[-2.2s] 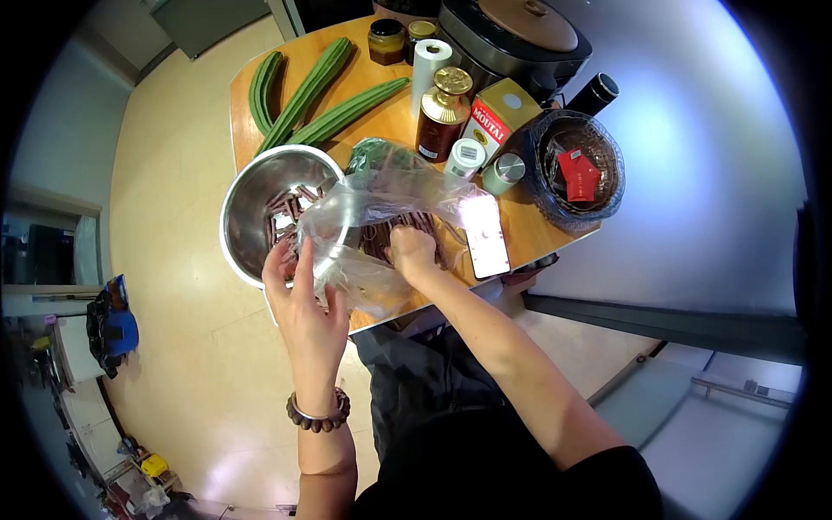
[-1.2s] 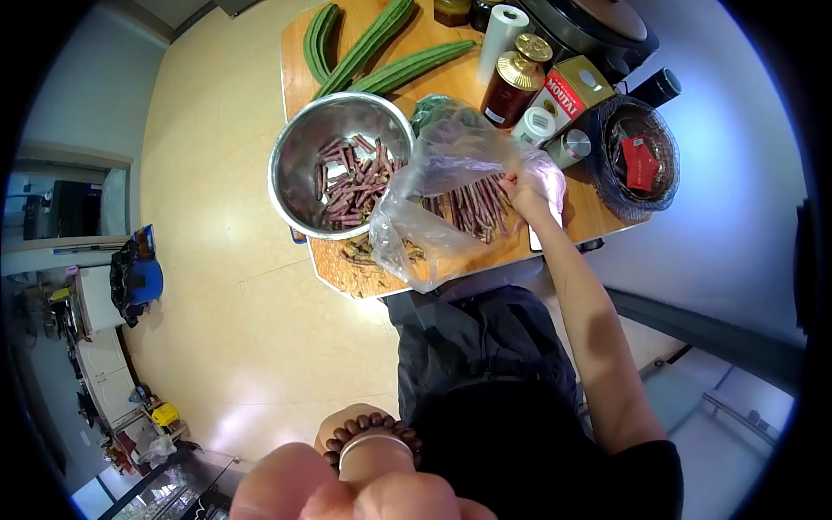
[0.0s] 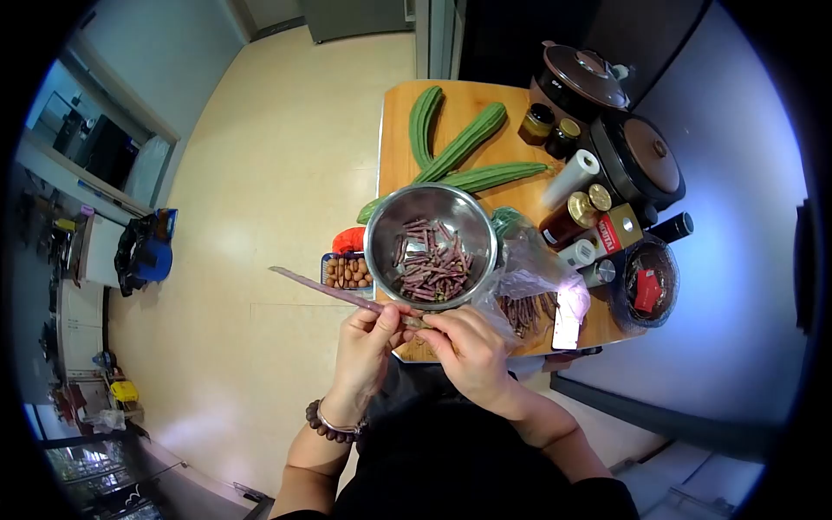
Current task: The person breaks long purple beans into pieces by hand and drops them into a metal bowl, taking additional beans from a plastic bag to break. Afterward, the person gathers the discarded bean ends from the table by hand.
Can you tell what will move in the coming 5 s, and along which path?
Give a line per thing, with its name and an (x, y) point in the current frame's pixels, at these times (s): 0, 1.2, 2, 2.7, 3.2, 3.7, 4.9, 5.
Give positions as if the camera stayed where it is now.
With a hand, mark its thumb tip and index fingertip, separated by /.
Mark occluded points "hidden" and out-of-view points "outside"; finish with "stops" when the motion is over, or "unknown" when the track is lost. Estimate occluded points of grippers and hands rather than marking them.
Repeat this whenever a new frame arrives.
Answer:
long purple bean: (348, 298) (345, 273) (361, 290) (378, 299) (347, 288) (351, 283) (366, 315) (360, 309)
left hand: (389, 308)/(407, 308) (391, 337)/(381, 281) (372, 291)/(383, 299) (389, 333)/(400, 302) (381, 336)/(370, 280) (379, 302)/(380, 295) (372, 362)/(385, 305) (370, 355)/(375, 292)
right hand: (422, 336)/(432, 317) (423, 329)/(422, 321) (392, 311)/(388, 301) (404, 299)/(404, 297) (408, 325)/(415, 312) (387, 316)/(387, 306) (464, 282)/(467, 279) (453, 304)/(454, 298)

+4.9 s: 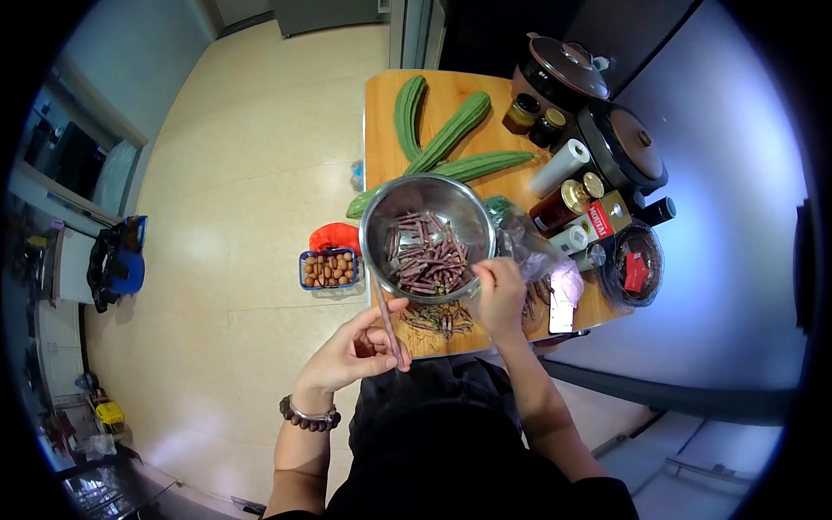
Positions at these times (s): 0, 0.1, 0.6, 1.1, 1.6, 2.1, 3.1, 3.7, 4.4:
long purple bean: (385, 316) (377, 310) (393, 289) (390, 285) (391, 285) (401, 320) (404, 313) hidden hidden
left hand: (398, 366)/(402, 303) (394, 359)/(390, 290) (407, 317)/(395, 271) (381, 281)/(391, 280) (397, 290)/(400, 275) (405, 342)/(414, 318) (394, 305)/(401, 304) (403, 320)/(397, 301) (405, 315)/(396, 293)
right hand: (476, 274)/(479, 270) (464, 296)/(464, 290) (408, 309)/(411, 300) (430, 295)/(435, 285) (420, 300)/(419, 293) (468, 283)/(467, 279) (433, 297)/(433, 285) (449, 359)/(445, 345) (456, 332)/(468, 317)

